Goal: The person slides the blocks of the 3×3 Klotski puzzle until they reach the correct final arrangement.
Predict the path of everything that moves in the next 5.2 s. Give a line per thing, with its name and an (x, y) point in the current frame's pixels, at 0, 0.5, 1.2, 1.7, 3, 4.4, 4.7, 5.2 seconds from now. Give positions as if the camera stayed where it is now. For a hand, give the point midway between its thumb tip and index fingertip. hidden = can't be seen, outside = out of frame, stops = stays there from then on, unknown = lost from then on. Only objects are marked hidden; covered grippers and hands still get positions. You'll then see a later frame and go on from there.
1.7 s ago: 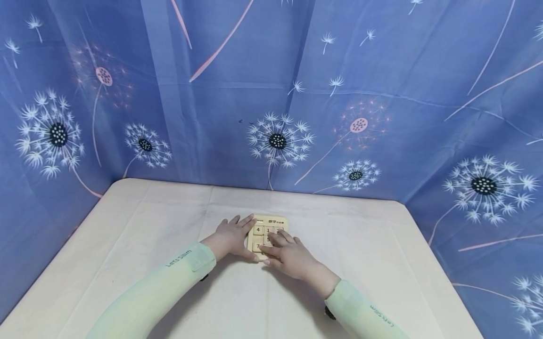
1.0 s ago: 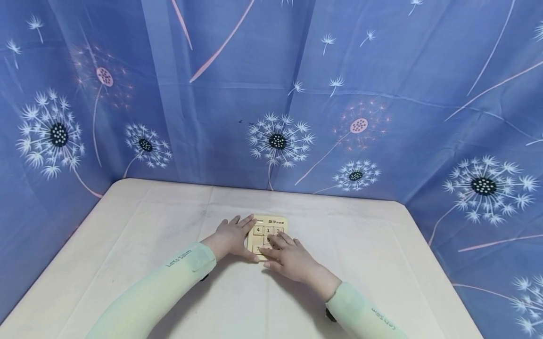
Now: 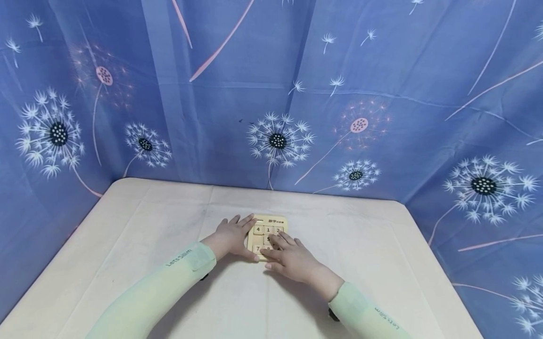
right hand: (266, 258) (268, 239) (265, 236) (264, 236) (265, 240) (266, 246) (266, 246) unknown

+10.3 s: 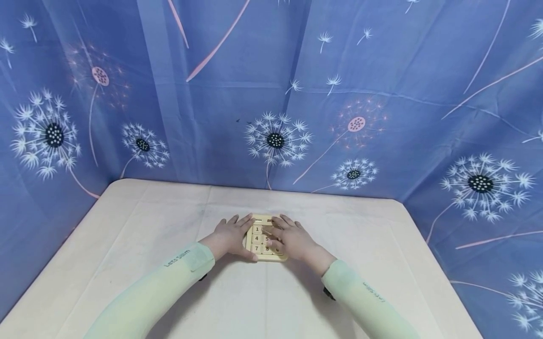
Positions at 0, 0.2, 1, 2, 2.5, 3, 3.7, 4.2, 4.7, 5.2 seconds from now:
right hand: (267, 236) (274, 234) (284, 237) (282, 237) (278, 237) unknown

